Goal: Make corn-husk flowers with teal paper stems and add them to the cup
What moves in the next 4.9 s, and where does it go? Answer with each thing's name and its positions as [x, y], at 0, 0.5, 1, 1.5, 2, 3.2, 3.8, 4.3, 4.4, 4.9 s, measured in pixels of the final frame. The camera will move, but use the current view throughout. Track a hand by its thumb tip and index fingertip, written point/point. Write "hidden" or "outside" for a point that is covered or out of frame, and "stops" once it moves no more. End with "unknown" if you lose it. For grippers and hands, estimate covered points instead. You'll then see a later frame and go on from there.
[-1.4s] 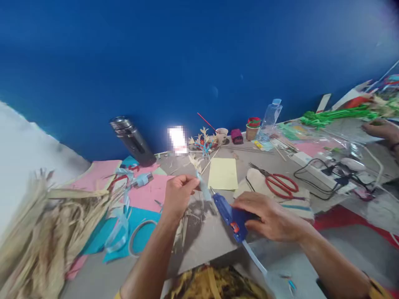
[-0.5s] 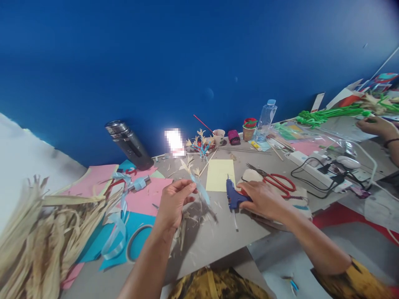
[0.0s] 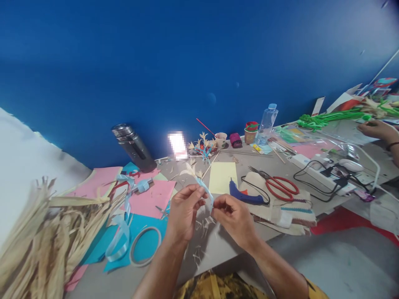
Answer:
corn-husk flower with light blue wrapped stem: [199, 181] [197, 190] [194, 191] [199, 193] [195, 193] [200, 198] [197, 199] stops
left hand: [205, 189]/[201, 191] [203, 199]/[199, 201] [198, 199]/[195, 205] [205, 202]/[199, 203] [202, 203]/[196, 204] [208, 211]/[201, 208] [208, 212]/[198, 214] [208, 216]/[198, 217] [208, 217]/[198, 217] [210, 219]/[199, 224]
right hand: [212, 211]/[212, 211] [207, 216]/[212, 230] [204, 224]/[207, 221] [208, 220]/[211, 230] [204, 220]/[207, 227] [208, 232]/[209, 232] [204, 233]/[207, 237] [206, 232]/[205, 238] [205, 230]/[208, 235] [206, 232]/[205, 234]

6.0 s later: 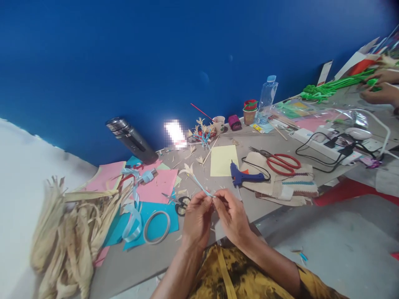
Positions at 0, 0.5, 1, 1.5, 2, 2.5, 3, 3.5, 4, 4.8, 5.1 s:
corn-husk flower with light blue wrapped stem: [198, 183] [194, 187] [191, 189] [191, 189] [190, 189] [189, 191] [169, 186] [184, 183] [184, 185] stops
left hand: [213, 199]/[209, 195] [204, 194]/[200, 200] [201, 196]/[200, 203] [202, 199]/[203, 201] [203, 199]/[199, 205] [201, 201]/[197, 206] [181, 194]/[177, 197] [196, 193]/[189, 198] [197, 201]/[190, 200] [197, 203]/[192, 206] [197, 204]/[193, 206]
right hand: [214, 198]/[215, 203] [210, 202]/[213, 197] [209, 203]/[211, 209] [210, 200]/[211, 214] [207, 203]/[210, 216] [206, 208]/[207, 220] [244, 197]/[245, 200] [205, 215]/[207, 213] [200, 210]/[206, 220] [200, 216]/[206, 222] [202, 218]/[207, 223]

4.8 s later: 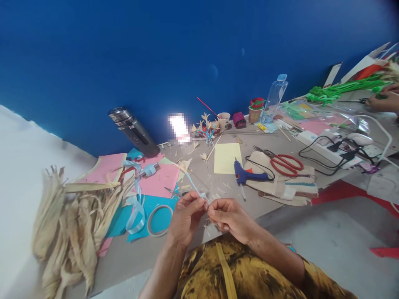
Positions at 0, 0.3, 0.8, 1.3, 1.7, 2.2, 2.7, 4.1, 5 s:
blue hot glue gun: [244, 174] [244, 174] [241, 172] [243, 177] [246, 180] [243, 184] [242, 185] [241, 171] [244, 167]
corn-husk flower with light blue wrapped stem: [193, 183] [193, 182] [195, 172] [203, 160] [209, 157] [213, 156] [213, 157] [206, 158] [199, 164]
left hand: [206, 200]/[199, 203] [205, 201]/[200, 202] [203, 187]/[197, 188] [211, 175]/[204, 176] [216, 170]/[211, 171] [221, 170]/[215, 172] [220, 172]/[215, 173] [214, 173]/[208, 174] [211, 177]/[208, 183]
right hand: [208, 212]/[213, 218] [210, 214]/[213, 219] [246, 177]/[245, 169] [255, 181]/[245, 174] [261, 184]/[245, 175] [255, 187]/[240, 182] [253, 189]/[240, 184] [251, 176]/[242, 169] [213, 190]/[214, 195]

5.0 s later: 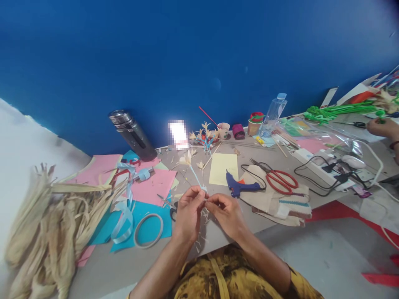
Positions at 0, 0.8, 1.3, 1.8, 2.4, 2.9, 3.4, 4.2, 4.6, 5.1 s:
corn-husk flower with light blue wrapped stem: [195, 175] [204, 180] [222, 183] [224, 191] [240, 185] [227, 184] [216, 191] [211, 196] [210, 196] [204, 200]
left hand: [205, 191]/[202, 196] [211, 198]/[205, 202] [217, 207]/[212, 210] [219, 218]/[218, 217] [200, 224]/[199, 225] [150, 213]/[144, 214] [108, 234]/[117, 240] [199, 239]/[201, 248] [170, 214]/[172, 229] [194, 223]/[196, 230]
right hand: [207, 203]/[207, 209] [208, 209]/[208, 219] [216, 193]/[220, 199] [223, 197]/[224, 204] [236, 188]/[234, 193] [225, 190]/[228, 198] [212, 199]/[216, 206] [207, 205]/[207, 209] [207, 204]/[211, 210] [202, 208]/[207, 217]

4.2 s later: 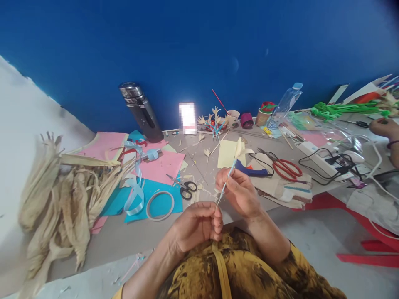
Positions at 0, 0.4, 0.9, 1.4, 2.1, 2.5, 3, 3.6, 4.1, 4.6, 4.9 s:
corn-husk flower with light blue wrapped stem: [230, 173] [230, 172] [221, 178] [218, 183] [215, 191] [218, 187] [267, 160] [226, 169] [214, 170] [203, 174] [203, 175]
left hand: [217, 210]/[218, 218] [189, 188]/[189, 202] [211, 197]/[211, 204] [205, 194]/[199, 211] [215, 214]/[213, 223] [187, 204]/[187, 215] unknown
right hand: [228, 179]/[226, 184] [228, 178]/[229, 185] [220, 184]/[222, 193] [216, 188]/[219, 197] [214, 198]/[215, 203] [218, 190]/[219, 198] [264, 165]/[263, 168] [222, 176]/[224, 182] [212, 178]/[214, 184] [208, 180]/[204, 182] [200, 193]/[206, 198]

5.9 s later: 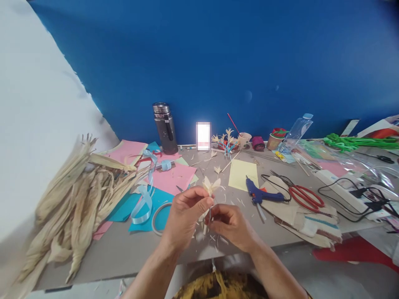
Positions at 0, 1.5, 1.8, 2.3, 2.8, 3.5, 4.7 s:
corn-husk flower with light blue wrapped stem: [209, 202] [137, 158] [177, 162] [186, 163] [183, 165] [188, 175] [200, 180]
small corn-husk flower head: [218, 169] [218, 169] [218, 169] [218, 169] [218, 169] [214, 165] [212, 162]
left hand: [214, 199]/[208, 201] [157, 171]/[152, 171] [186, 174]/[187, 175] [192, 172]/[193, 175] [190, 174]/[190, 177] [196, 178]/[197, 180] [210, 188]/[210, 190]
right hand: [206, 223]/[208, 225] [243, 207]/[237, 216] [226, 195]/[218, 198] [218, 196]/[220, 206] [216, 181]/[220, 189] [218, 172]/[217, 177] [208, 175]/[207, 177]

